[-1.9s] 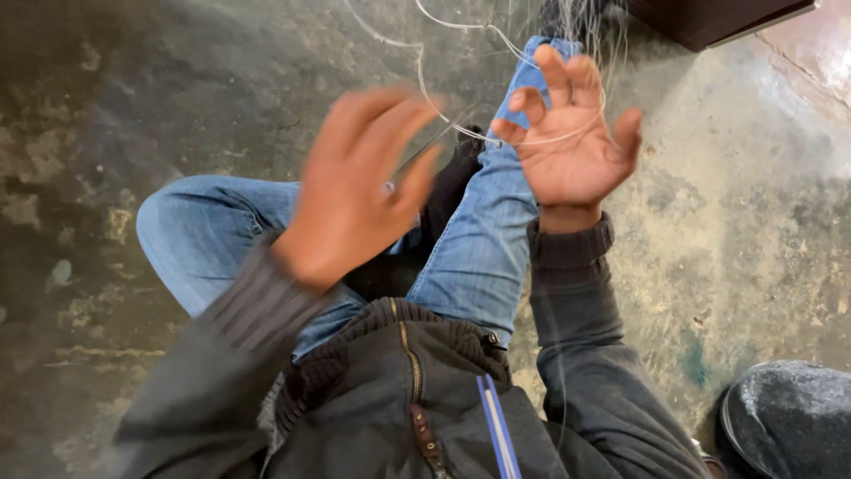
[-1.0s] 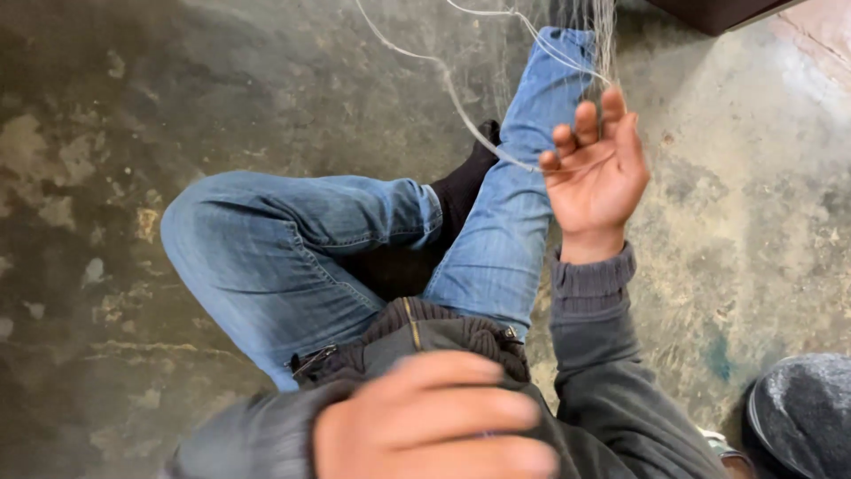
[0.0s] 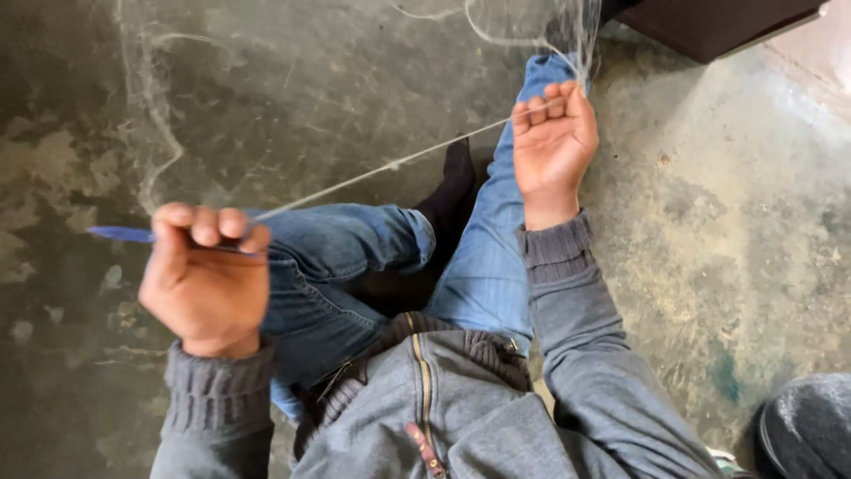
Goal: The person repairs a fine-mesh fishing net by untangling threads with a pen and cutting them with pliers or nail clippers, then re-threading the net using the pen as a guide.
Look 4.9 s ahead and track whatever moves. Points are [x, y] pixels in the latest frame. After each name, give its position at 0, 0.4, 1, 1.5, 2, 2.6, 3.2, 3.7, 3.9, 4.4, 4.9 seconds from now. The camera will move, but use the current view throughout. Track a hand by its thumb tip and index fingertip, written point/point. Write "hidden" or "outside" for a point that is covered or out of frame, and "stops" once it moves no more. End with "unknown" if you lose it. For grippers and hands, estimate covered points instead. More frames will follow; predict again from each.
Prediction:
fine-mesh fishing net with white cord: [372, 93] [297, 82] [264, 79] [236, 72] [372, 61] [224, 68] [183, 67] outside outside [253, 29] [261, 50]
blue pen-like netting needle: [173, 239] [88, 229] [54, 209] outside [315, 162] [18, 204] outside outside outside outside outside
left hand: [168, 224]/[184, 223] [79, 209]/[75, 207] [45, 198]/[58, 192] outside [305, 148]/[347, 148] [0, 200]/[18, 205] outside outside outside outside outside
right hand: [578, 90]/[565, 92] [573, 100]/[569, 98] [487, 112]/[485, 115] [469, 111]/[462, 108] [396, 146]/[385, 138] [447, 121]/[438, 109] [475, 140]/[469, 129] [463, 139]/[457, 133] [462, 139]/[457, 132] [514, 134]/[506, 149] [516, 140]/[504, 162]

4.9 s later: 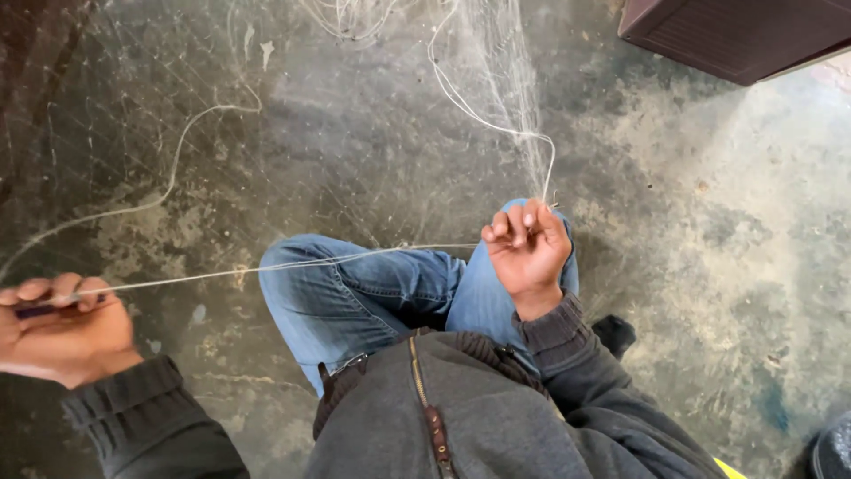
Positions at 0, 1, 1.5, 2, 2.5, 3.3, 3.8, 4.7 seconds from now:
fine-mesh fishing net with white cord: [319, 146] [409, 144] [424, 140] [366, 141] [357, 142] [388, 157] [379, 161] [425, 156]
blue pen-like netting needle: [33, 310] [260, 262] [361, 241] [241, 266] [203, 255] [305, 246] [290, 248] [367, 237]
left hand: [9, 299]/[13, 305] [311, 245]/[308, 233] [371, 237]/[385, 243] [230, 254]/[248, 264] [192, 238]/[214, 241] [299, 225]/[320, 237] [282, 227]/[304, 242] [387, 226]/[396, 231]
right hand: [540, 207]/[529, 227] [468, 232]/[473, 227] [457, 235]/[465, 233] [523, 190]/[509, 183] [523, 203]/[511, 189] [498, 211]/[489, 199] [511, 215]/[500, 209] [453, 258]/[450, 250]

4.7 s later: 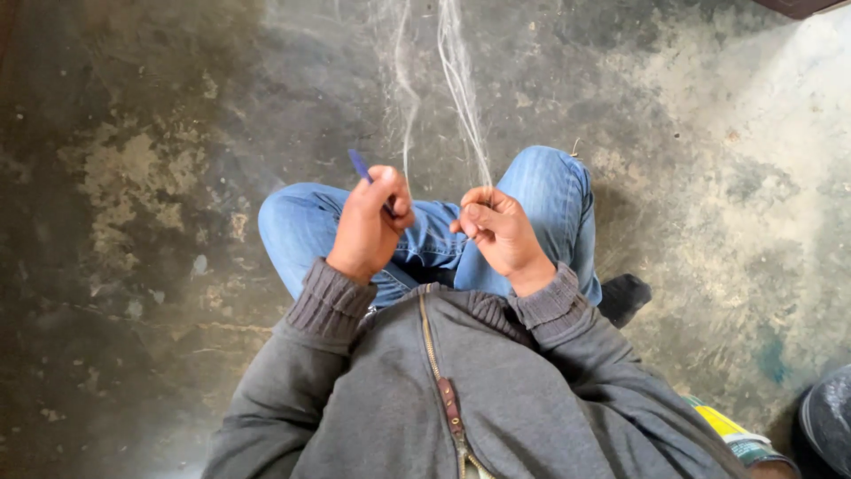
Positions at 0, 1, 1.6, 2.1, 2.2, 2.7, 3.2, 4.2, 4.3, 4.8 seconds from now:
fine-mesh fishing net with white cord: [439, 93] [431, 97] [452, 136] [463, 157] [465, 160] [473, 162] stops
blue pen-like netting needle: [374, 185] [347, 217] [386, 243] [413, 263] [416, 261] [433, 263] [422, 253] [422, 255] [422, 253] [423, 245]
left hand: [396, 173]/[406, 180] [362, 205]/[373, 202] [406, 230]/[411, 224] [428, 253]/[437, 254] [438, 257]/[443, 255] [463, 259]/[469, 243] [449, 246]/[454, 240] [457, 252]/[456, 233] [459, 248]/[459, 236] [461, 234]/[463, 230]
right hand: [466, 210]/[463, 201] [542, 160]/[530, 146] [547, 206]/[534, 208] [501, 249]/[533, 239] [492, 252]/[533, 243] [477, 252]/[528, 256] [503, 268]/[536, 263] [535, 225]/[532, 230] [516, 234]/[529, 232] [505, 230]/[526, 228]

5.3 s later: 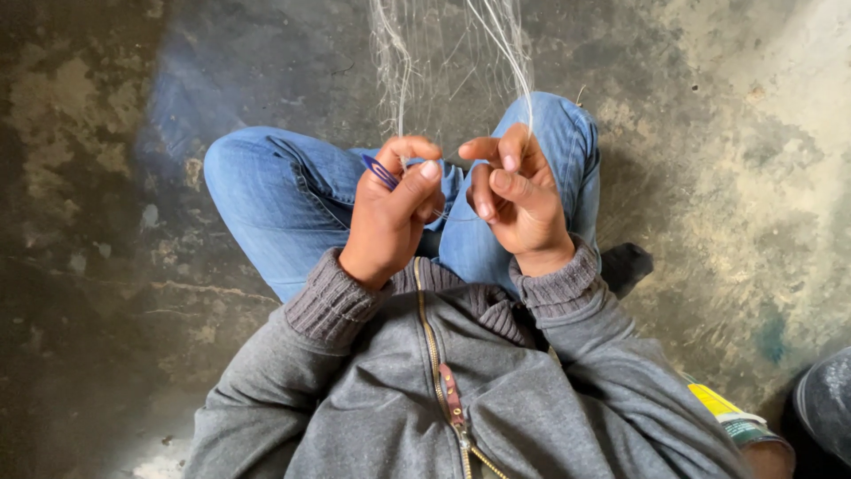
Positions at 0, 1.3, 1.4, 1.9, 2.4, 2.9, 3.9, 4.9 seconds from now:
fine-mesh fishing net with white cord: [459, 73] [467, 80] [470, 81] [476, 84] [480, 87] [486, 90] [485, 83] [502, 84]
blue pen-like netting needle: [390, 180] [398, 182] [398, 181] [402, 184] [406, 187] [406, 190] hidden hidden
left hand: [436, 167]/[438, 150] [442, 174]/[444, 166] [442, 174]/[445, 168] [442, 180]/[451, 172] [447, 185]/[460, 175] [446, 188]/[459, 178] [404, 154]/[417, 154] [435, 158]/[442, 165]
right hand: [495, 173]/[515, 168] [530, 165]/[521, 166] [531, 163]/[521, 164] [528, 162]/[517, 157] [522, 159]/[515, 153] [524, 160]/[516, 153] [579, 144]/[571, 141] [562, 151]/[551, 164]

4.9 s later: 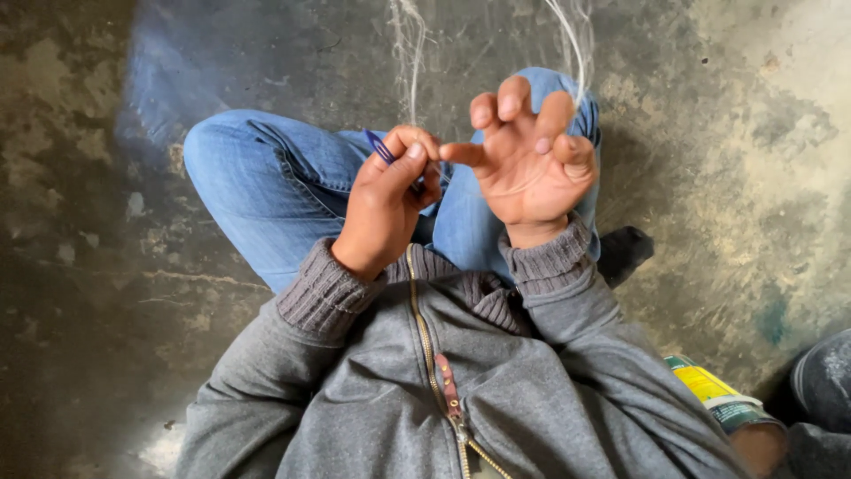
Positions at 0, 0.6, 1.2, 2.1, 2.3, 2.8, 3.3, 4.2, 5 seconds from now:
fine-mesh fishing net with white cord: [492, 67] [551, 39] [542, 42] [571, 38] [583, 39] [590, 59] [581, 69] [601, 67] [596, 66]
blue pen-like netting needle: hidden [516, 247] [463, 262] [383, 286] [376, 301] [409, 259] [437, 237] [458, 260] [452, 273]
metal nail clippers: hidden [315, 275] [349, 282] [400, 293] [394, 294] [457, 252] [496, 236] [494, 243] [482, 245]
left hand: [422, 147]/[429, 155] [504, 252]/[503, 234] [342, 249]/[323, 246] [385, 293]/[397, 288] [387, 314]/[396, 290] [468, 267]/[483, 233] [504, 248]/[517, 231] [499, 263]/[522, 201] [491, 268]/[504, 198]
right hand: [557, 140]/[545, 153] [612, 100]/[585, 111] [550, 127]/[556, 133] [538, 113]/[581, 121] [556, 112]/[595, 118] [555, 148]/[601, 153] [536, 182]/[590, 191] [561, 194]/[615, 189] [563, 191]/[607, 179]

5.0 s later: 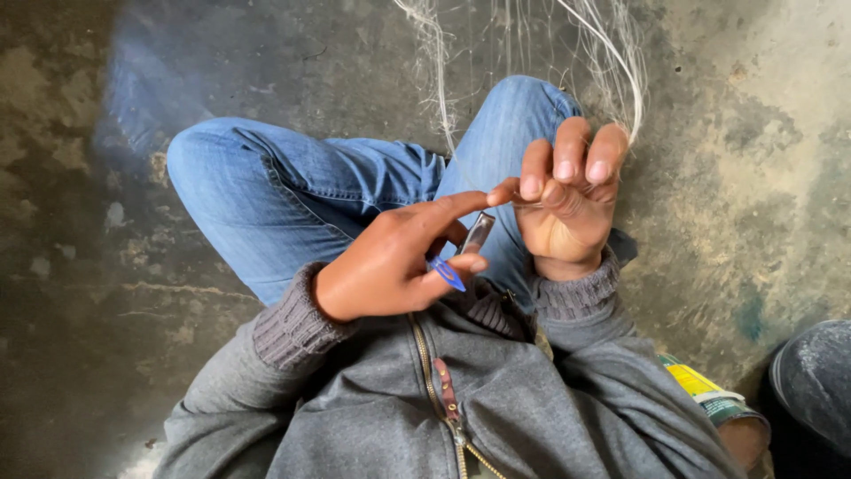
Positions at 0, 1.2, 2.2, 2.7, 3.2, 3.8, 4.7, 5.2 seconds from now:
fine-mesh fishing net with white cord: [578, 67] [574, 87] [561, 80] [557, 72] [563, 78] [552, 81] [549, 82] [550, 74]
blue pen-like netting needle: [444, 271] [419, 220] [457, 288] [403, 265] [351, 283] [375, 289] [371, 284] [322, 295]
metal nail clippers: [473, 242] [464, 244] [497, 235] [510, 231] [435, 237] [454, 240] [441, 231] [407, 232]
left hand: [482, 266]/[494, 196] [460, 225]/[467, 255] [498, 242]/[498, 204] [496, 281]/[471, 196] [450, 280]/[411, 212] [467, 272]/[436, 214] [463, 253]/[434, 221] [427, 271]/[388, 224]
right hand: [550, 188]/[593, 176] [536, 239]/[560, 240] [524, 239]/[558, 220] [541, 234]/[571, 211] [526, 226]/[570, 225] [515, 241]/[555, 239] [512, 244]/[550, 241] [534, 226]/[561, 219]

